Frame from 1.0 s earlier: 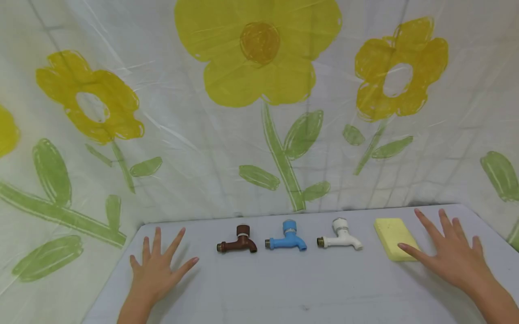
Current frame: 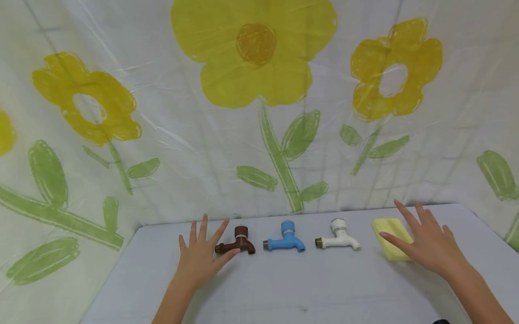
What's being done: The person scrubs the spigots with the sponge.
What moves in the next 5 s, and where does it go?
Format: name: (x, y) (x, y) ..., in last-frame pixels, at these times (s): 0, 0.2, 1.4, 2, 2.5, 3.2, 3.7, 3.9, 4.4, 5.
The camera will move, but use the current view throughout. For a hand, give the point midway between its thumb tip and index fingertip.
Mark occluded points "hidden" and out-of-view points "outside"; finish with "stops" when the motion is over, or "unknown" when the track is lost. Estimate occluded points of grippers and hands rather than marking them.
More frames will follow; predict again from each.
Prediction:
yellow sponge: (393, 238) (393, 238) (393, 238) (393, 238) (393, 238) (392, 237) (387, 235) (386, 235) (380, 236) (375, 233)
left hand: (229, 235) (244, 231) (314, 231) (326, 240) (323, 243) (324, 238) (326, 239) (327, 239) (326, 238) (327, 233)
right hand: (387, 217) (383, 214) (386, 217) (387, 227) (388, 227) (387, 226) (383, 224) (382, 224) (376, 225) (370, 223)

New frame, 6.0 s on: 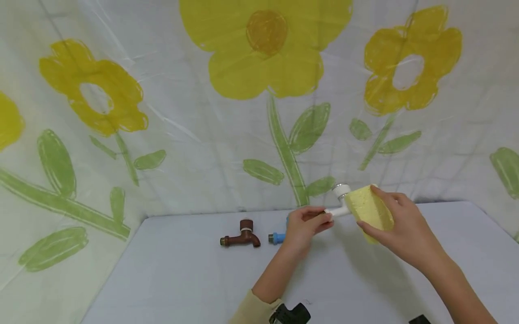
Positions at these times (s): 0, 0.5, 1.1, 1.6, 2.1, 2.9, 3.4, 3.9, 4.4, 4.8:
white spigot: (342, 206) (341, 206) (340, 209) (339, 209) (344, 196) (334, 215) (332, 220) (335, 222) stops
yellow sponge: (370, 213) (370, 214) (364, 215) (361, 217) (354, 224) (351, 229) (351, 223) (356, 219) stops
right hand: (362, 206) (363, 209) (358, 213) (355, 213) (348, 218) (348, 215) (348, 216) (353, 212) stops

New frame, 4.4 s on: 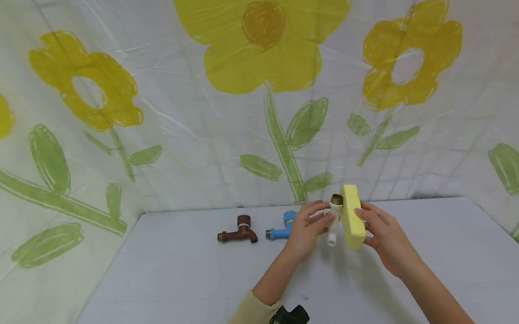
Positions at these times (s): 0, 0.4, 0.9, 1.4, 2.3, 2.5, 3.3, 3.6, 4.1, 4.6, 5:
white spigot: (334, 221) (334, 220) (335, 220) (330, 217) (321, 217) (319, 218) (319, 216) (319, 216) (318, 216) (312, 210) (312, 210)
yellow sponge: (353, 216) (352, 216) (356, 214) (358, 212) (364, 216) (361, 215) (357, 212) (357, 212) (351, 213) (341, 220) (342, 219)
left hand: (330, 211) (330, 211) (332, 211) (331, 213) (312, 199) (310, 201) (310, 202) (310, 202) (310, 201) (306, 198) (305, 198)
right hand: (352, 207) (352, 206) (357, 201) (356, 202) (361, 203) (358, 204) (350, 212) (350, 212) (345, 214) (334, 219) (333, 221)

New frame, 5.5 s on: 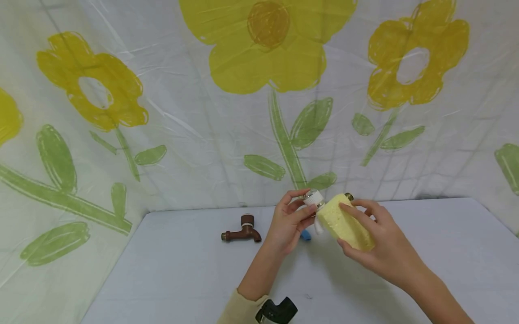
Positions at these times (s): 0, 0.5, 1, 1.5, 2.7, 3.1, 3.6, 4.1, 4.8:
right hand: (337, 225) (334, 224) (340, 225) (340, 226) (340, 233) (338, 231) (336, 225) (343, 216) (345, 211)

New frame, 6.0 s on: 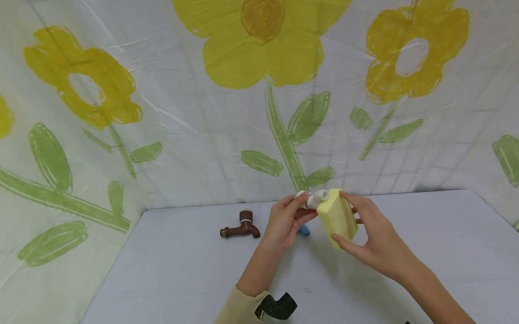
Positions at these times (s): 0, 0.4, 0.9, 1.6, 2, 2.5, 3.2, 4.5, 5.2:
white spigot: (315, 199) (314, 199) (312, 198) (308, 195) (305, 194) (305, 193) (308, 198) (328, 209) (335, 218)
yellow sponge: (337, 218) (336, 219) (331, 222) (333, 225) (338, 227) (336, 225) (336, 222) (352, 204) (360, 198)
left hand: (306, 194) (306, 193) (304, 192) (298, 189) (292, 186) (293, 186) (302, 190) (324, 205) (327, 208)
right hand: (330, 215) (330, 216) (328, 220) (329, 225) (334, 226) (335, 224) (334, 217) (355, 198) (366, 192)

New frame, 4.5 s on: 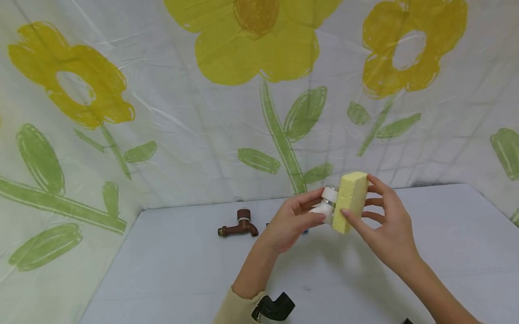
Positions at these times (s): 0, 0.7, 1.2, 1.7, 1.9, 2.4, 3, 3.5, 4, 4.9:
white spigot: (326, 207) (333, 216) (334, 217) (333, 216) (333, 216) (333, 215) (332, 210) (314, 203) (313, 205) (323, 210)
yellow sponge: (349, 202) (357, 195) (364, 195) (363, 195) (367, 192) (368, 193) (366, 193) (355, 197) (351, 211) (363, 216)
left hand: (322, 202) (325, 205) (323, 205) (320, 204) (321, 205) (322, 205) (325, 204) (311, 193) (309, 194) (323, 210)
right hand: (353, 195) (363, 189) (369, 186) (371, 189) (374, 187) (375, 188) (375, 191) (351, 198) (345, 210) (354, 211)

